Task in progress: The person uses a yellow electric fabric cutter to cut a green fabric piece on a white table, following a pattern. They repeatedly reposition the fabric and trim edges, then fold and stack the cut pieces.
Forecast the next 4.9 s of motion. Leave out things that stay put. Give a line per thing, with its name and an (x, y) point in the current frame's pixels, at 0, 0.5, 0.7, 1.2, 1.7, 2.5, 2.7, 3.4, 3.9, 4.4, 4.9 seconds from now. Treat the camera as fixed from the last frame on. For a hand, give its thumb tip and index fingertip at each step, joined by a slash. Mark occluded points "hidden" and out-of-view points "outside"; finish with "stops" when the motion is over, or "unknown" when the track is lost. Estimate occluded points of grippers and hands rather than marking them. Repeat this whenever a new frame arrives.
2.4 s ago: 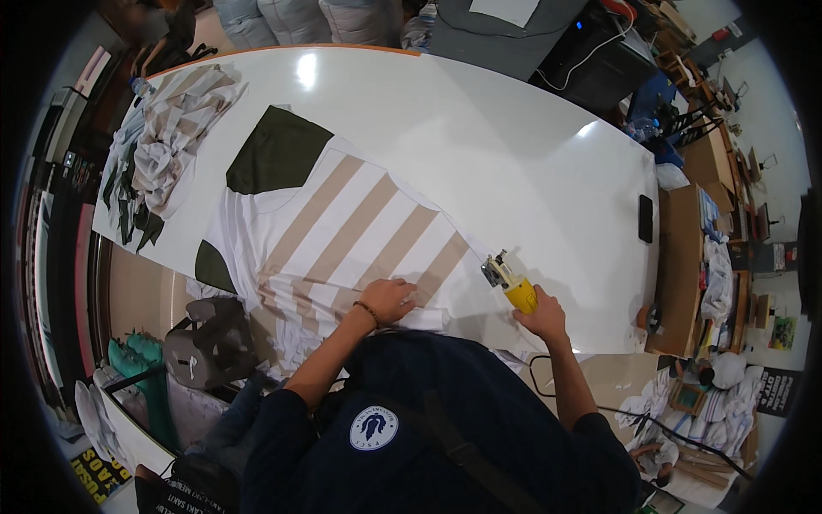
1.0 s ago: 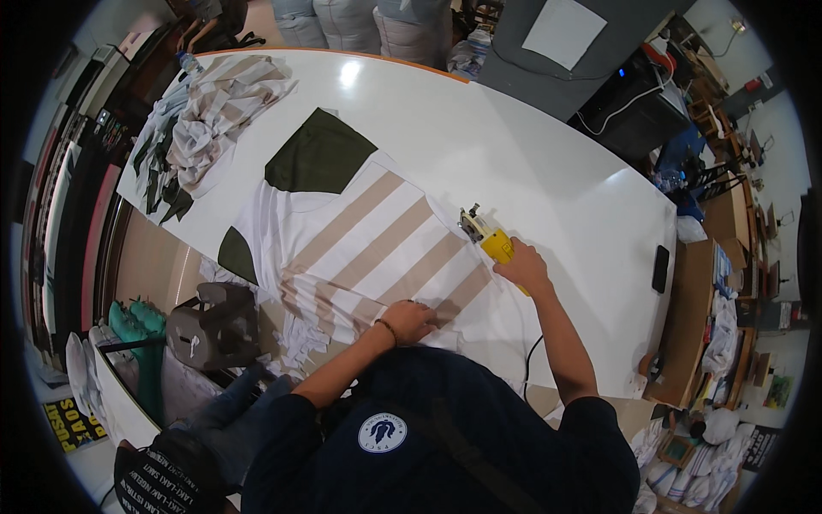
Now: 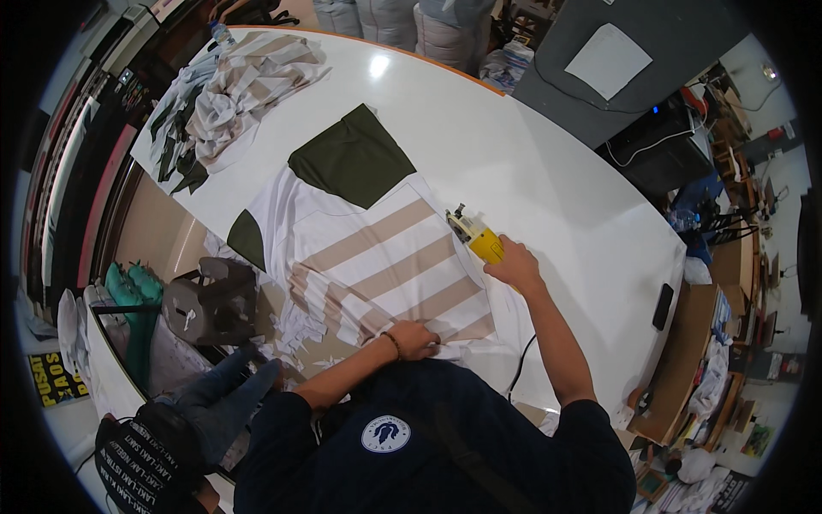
yellow electric fabric cutter: (482, 242) (453, 206) (440, 190) (433, 183) (562, 296) (631, 336) (633, 361) stops
white fabric with green sleeve panels: (362, 238) (361, 235) (359, 234) (355, 235) (349, 222) (334, 198) (334, 198) (343, 211) (424, 244) (457, 264) (465, 187)
left hand: (434, 352)/(433, 346) (436, 352)/(435, 345) (435, 353)/(436, 345) (433, 356)/(436, 343) (402, 283)/(400, 272) (466, 322)/(476, 319) (387, 334)/(384, 332) (399, 303)/(396, 292) (453, 325)/(464, 307) (202, 372)/(148, 284) (274, 14)/outside
right hand: (491, 269)/(500, 244) (470, 241)/(480, 219) (458, 227)/(467, 207) (447, 219)/(458, 200) (542, 313)/(546, 308) (604, 335)/(615, 343) (562, 296)/(572, 293) (389, 331)/(389, 313) (508, 286)/(494, 268) (705, 304)/(712, 260) (675, 140)/(663, 130)

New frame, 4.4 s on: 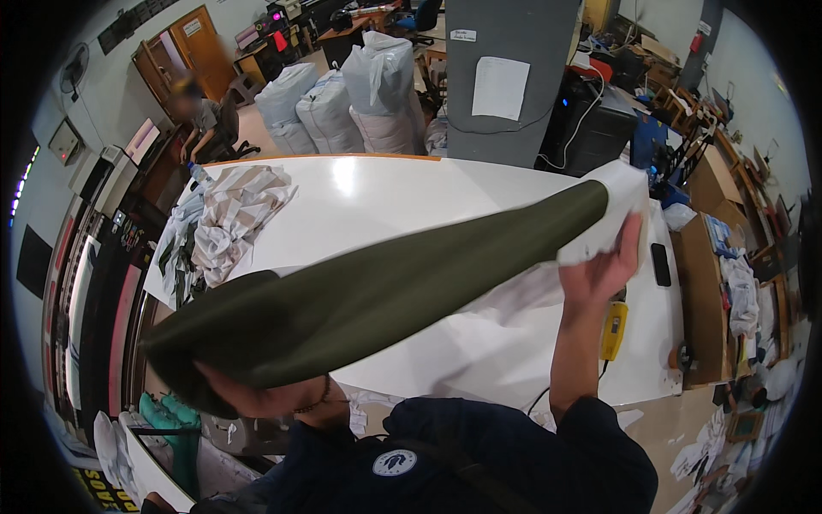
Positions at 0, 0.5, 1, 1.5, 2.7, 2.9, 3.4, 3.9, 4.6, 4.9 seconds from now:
yellow electric fabric cutter: (615, 326) (615, 326) (615, 326) (615, 326) (599, 318) (592, 319) (545, 315) (542, 356) (519, 405) (502, 404)
white fabric with green sleeve panels: (392, 283) (421, 245) (403, 236) (427, 257) (412, 266) (413, 268) (398, 271) (389, 282) stops
left hand: (234, 366)/(201, 313) (238, 158)/(247, 142) (168, 293)/(174, 259) (318, 356)/(317, 365) (368, 273)/(354, 258) (364, 261)/(350, 242) (372, 322)/(346, 293) (383, 399)/(345, 355) (333, 344)/(303, 329) (316, 330)/(295, 327)
right hand: (639, 222)/(621, 184) (561, 117)/(550, 116) (643, 214)/(631, 197) (557, 297)/(553, 297) (600, 335)/(601, 336) (593, 344)/(592, 343) (547, 348)/(555, 338) (547, 369)/(559, 360) (533, 425)/(545, 405) (522, 422)/(536, 398)

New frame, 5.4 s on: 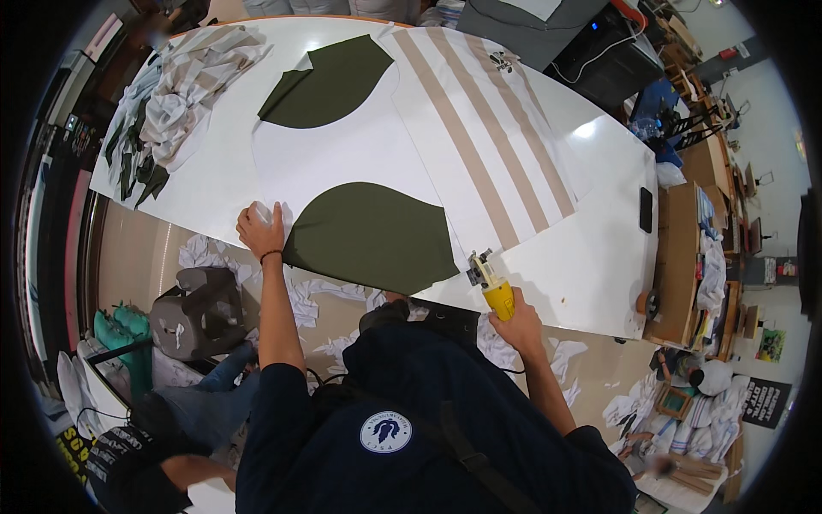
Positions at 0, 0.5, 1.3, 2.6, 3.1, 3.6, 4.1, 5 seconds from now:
yellow electric fabric cutter: (495, 292) (484, 260) (458, 197) (413, 102) (478, 178) (546, 237) (555, 257) (563, 270)
white fabric with green sleeve panels: (357, 157) (355, 155) (344, 157) (336, 163) (340, 160) (348, 190) (363, 202) (360, 224)
left hand: (277, 206)/(255, 203) (283, 207)/(255, 204) (284, 209)/(257, 206) (284, 213)/(258, 209) (308, 207)/(280, 192) (367, 264)/(363, 252) (354, 210)/(323, 173) (418, 268)/(412, 236)
right hand: (493, 314)/(511, 293) (484, 285)/(502, 263) (461, 222)/(478, 199) (417, 128)/(434, 109) (472, 201)/(480, 189) (536, 250)/(543, 237) (546, 269)/(553, 258) (554, 279)/(562, 269)

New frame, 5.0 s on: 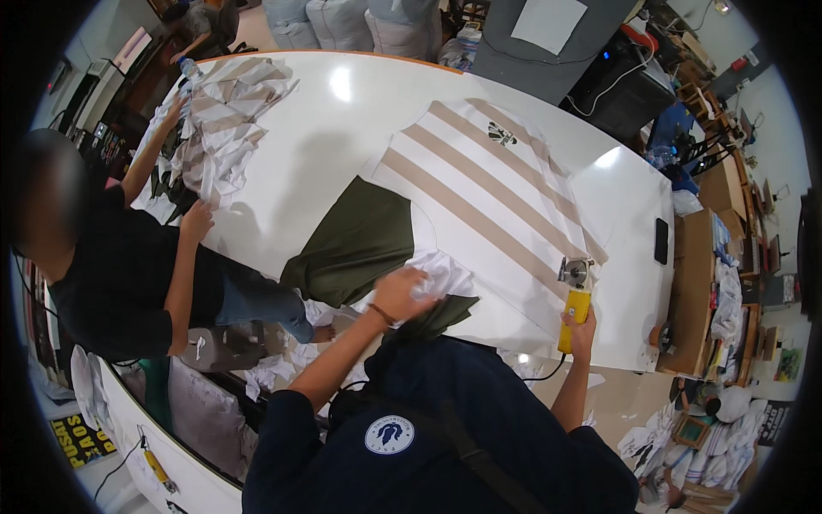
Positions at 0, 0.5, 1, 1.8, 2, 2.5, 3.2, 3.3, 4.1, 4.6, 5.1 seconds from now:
yellow electric fabric cutter: (575, 305) (509, 319) (460, 285) (464, 261) (465, 252) (458, 228) (429, 194) (423, 190) (421, 194) (521, 243) (553, 252)
white fabric with green sleeve panels: (379, 260) (369, 259) (359, 256) (359, 254) (358, 250) (357, 250) (359, 247) (360, 247) (356, 247) (330, 250) (344, 267)
left hand: (433, 303)/(428, 273) (361, 273)/(354, 265) (350, 270)/(349, 250) (352, 274)/(350, 258) (352, 273)/(350, 256) (352, 273)/(349, 256) (350, 275)/(347, 259) (350, 276)/(348, 259) (351, 270)/(337, 250) (307, 236)/(298, 224) (329, 266)/(324, 256)
right hand: (566, 314)/(575, 304) (500, 343)/(516, 330) (457, 309)/(480, 290) (465, 286)/(482, 264) (465, 277)/(482, 251) (465, 251)/(473, 221) (447, 215)/(444, 185) (442, 211)/(438, 181) (435, 218)/(439, 188) (515, 260)/(523, 239) (545, 271)/(558, 252)

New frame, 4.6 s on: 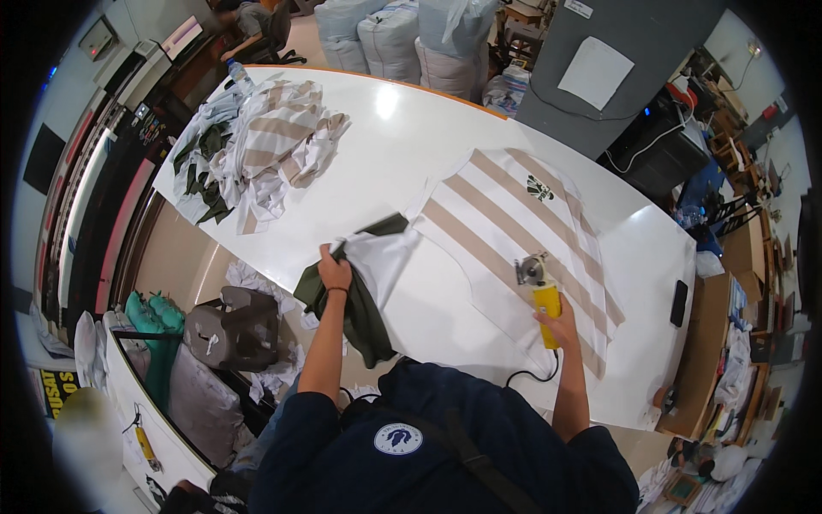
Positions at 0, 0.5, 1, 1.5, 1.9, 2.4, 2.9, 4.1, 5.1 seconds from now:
yellow electric fabric cutter: (545, 298) (574, 310) (470, 326) (451, 310) (453, 304) (536, 332) (622, 371) (598, 382) (608, 300)
white fabric with green sleeve panels: (361, 280) (372, 300) (366, 300) (364, 300) (364, 299) (349, 270) (400, 191) (400, 191) (418, 220)
beige and white striped fabric panel: (520, 244) (520, 244) (520, 244) (520, 244) (520, 244) (520, 244) (533, 255) (291, 147) (284, 136)
left hand: (339, 261)/(332, 248) (357, 294)/(353, 284) (338, 294)/(336, 283) (333, 294)/(330, 284) (334, 294)/(330, 283) (306, 221)/(301, 205) (463, 235)/(452, 203) (240, 45)/(243, 54) (451, 292)/(464, 278)
right hand: (536, 314)/(547, 294) (563, 327)/(579, 310) (472, 350)/(490, 322) (451, 332)/(471, 314) (451, 324)/(471, 306) (532, 346)/(533, 332) (621, 378)/(616, 373) (601, 376)/(594, 374) (602, 300)/(617, 297)

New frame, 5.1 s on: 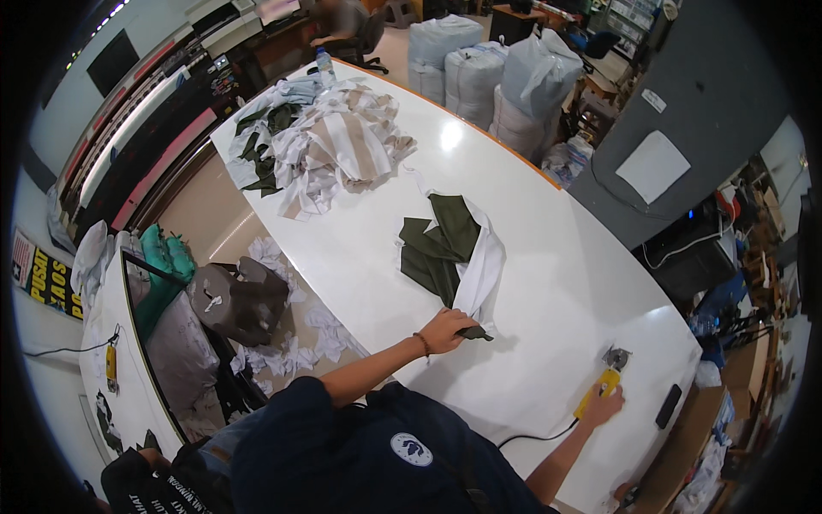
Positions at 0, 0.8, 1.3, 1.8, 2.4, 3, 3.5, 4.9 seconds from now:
white fabric with green sleeve panels: (452, 261) (490, 407) (437, 428) (544, 361) (576, 275) (638, 290) (518, 284) (513, 269)
left hand: (460, 336)/(475, 327) (424, 283)/(444, 280) (480, 345)/(503, 332) (510, 363)/(512, 330) (484, 127)/(487, 123) (481, 187)/(511, 171) (386, 282)/(393, 270) (392, 287)/(392, 260)
right hand: (598, 383)/(613, 383) (500, 356)/(504, 339) (465, 394)/(479, 323) (638, 327)/(619, 287) (723, 253)/(707, 225) (686, 377)/(686, 352) (533, 397)/(529, 394) (576, 373)/(587, 384)

